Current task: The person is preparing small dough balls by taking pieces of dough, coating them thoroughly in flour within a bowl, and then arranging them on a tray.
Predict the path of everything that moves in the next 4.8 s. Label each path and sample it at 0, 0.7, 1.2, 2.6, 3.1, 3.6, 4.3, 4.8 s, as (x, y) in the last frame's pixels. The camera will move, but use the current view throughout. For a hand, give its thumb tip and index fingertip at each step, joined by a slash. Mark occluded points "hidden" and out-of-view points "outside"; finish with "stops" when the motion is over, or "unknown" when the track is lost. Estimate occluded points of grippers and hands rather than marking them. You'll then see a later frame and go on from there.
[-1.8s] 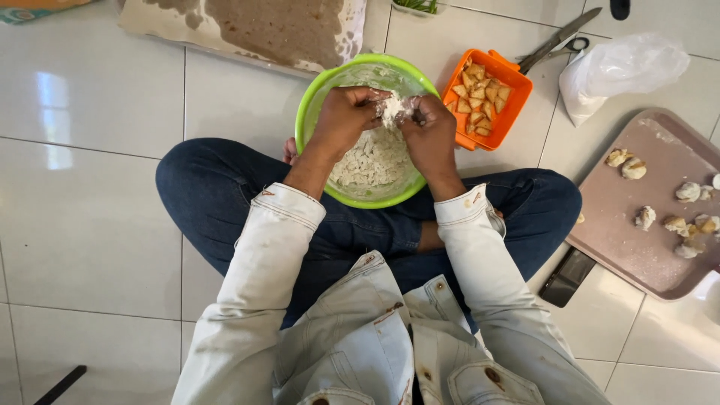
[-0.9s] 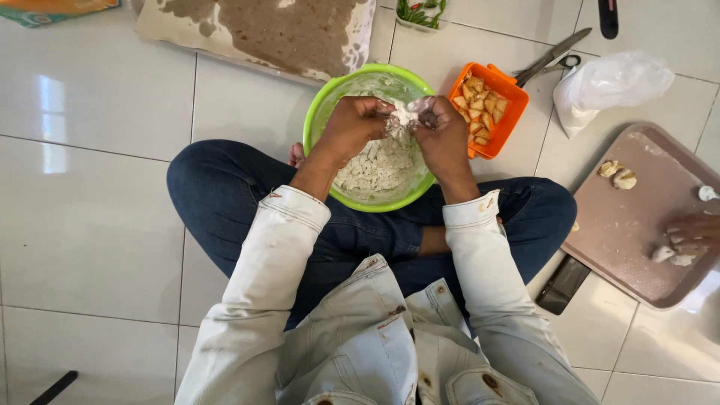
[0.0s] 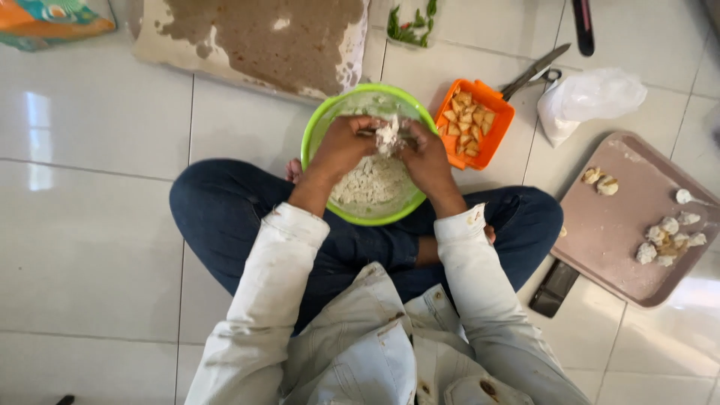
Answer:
green plastic bowl of flour: (369, 155) (369, 155) (369, 155) (619, 207) (672, 285) (713, 346) stops
orange container of food chunks: (472, 124) (472, 124) (472, 124) (472, 124) (503, 124) (634, 290) (566, 375) (552, 349)
left hand: (379, 139)/(387, 124) (378, 141)/(384, 118) (379, 138)/(382, 132) (437, 124)/(425, 110) (463, 127)/(453, 122) (595, 272)/(589, 250) (562, 376)/(572, 350) (624, 275)/(643, 257)
right hand: (400, 149)/(399, 125) (388, 157)/(400, 129) (397, 149)/(393, 133) (636, 262)/(648, 260) unknown

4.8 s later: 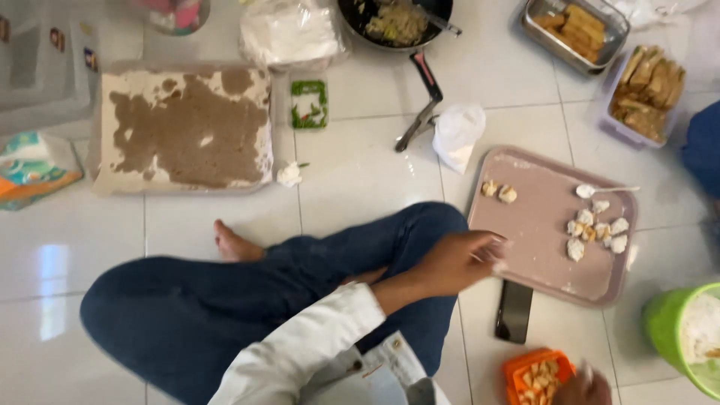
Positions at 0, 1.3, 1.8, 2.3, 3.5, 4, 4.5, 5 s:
metal basket tray of fried rolls: (575, 32) (543, 8) (471, 79) (471, 79) (541, 97) (405, 101) (322, 149) (332, 148)
white plastic bag of flour: (458, 135) (458, 135) (458, 135) (433, 158) (421, 164) stops
left hand: (496, 265)/(507, 244) (368, 134)/(371, 134) (405, 158)/(404, 145) (423, 166)/(414, 142) (282, 152)/(284, 142) (256, 151)/(264, 145) (276, 167)/(290, 170) (302, 163)/(304, 173)

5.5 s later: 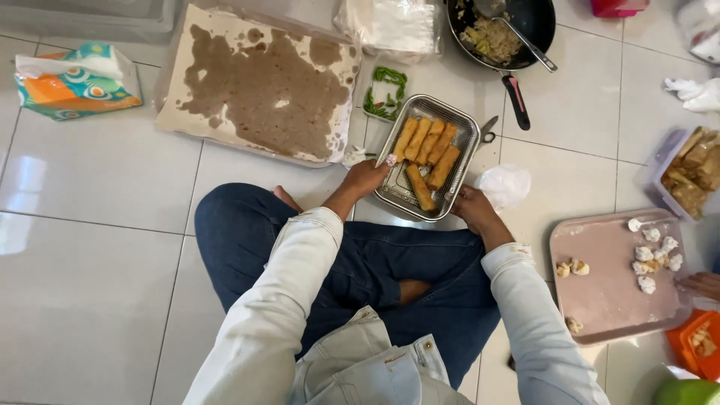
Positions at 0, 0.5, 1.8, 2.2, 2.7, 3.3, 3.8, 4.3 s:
crumpled white tissue: (354, 155) (354, 155) (358, 149) (359, 146) (351, 173) (349, 177) (349, 175) (353, 168)
left hand: (395, 162)/(379, 165) (381, 165)/(374, 164) (349, 140)/(355, 135) (354, 138)/(357, 131) (343, 166)/(344, 162) (338, 178)/(347, 159) (339, 172)/(351, 158) (337, 168)/(345, 152)
right hand: (448, 195)/(441, 191) (464, 193)/(464, 186) (366, 147)/(360, 139) (369, 154)/(368, 147) (356, 174)/(352, 170) (363, 178)/(360, 176) (365, 176)/(360, 168) (369, 171)/(368, 165)

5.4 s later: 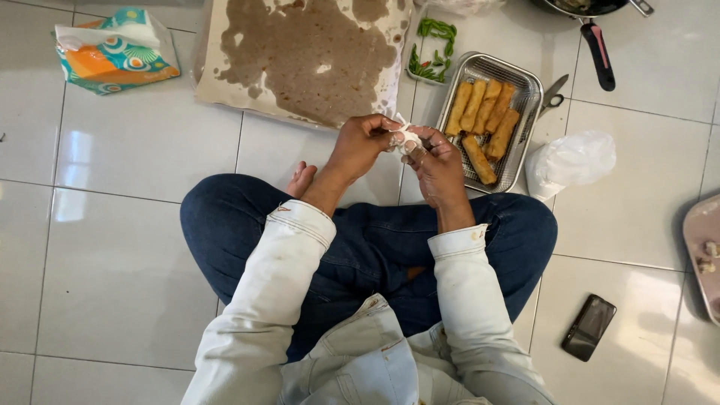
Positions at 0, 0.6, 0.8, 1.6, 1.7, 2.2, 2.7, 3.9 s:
crumpled white tissue: (404, 138) (396, 140) (398, 137) (403, 145) (399, 143) (395, 124) (401, 136) (410, 136)
left hand: (399, 136)/(402, 127) (387, 133)/(398, 118) (390, 135)/(400, 126) (401, 146)/(409, 128) (397, 145)/(406, 127) (393, 122)/(394, 110) (404, 128)/(401, 118) (401, 142)/(408, 129)
right hand: (408, 143)/(411, 133) (394, 141)/(399, 126) (400, 137)/(403, 135) (466, 137)/(431, 102) (464, 139)/(428, 105) (419, 130)/(412, 116) (403, 136)/(403, 119) (406, 139)/(409, 130)

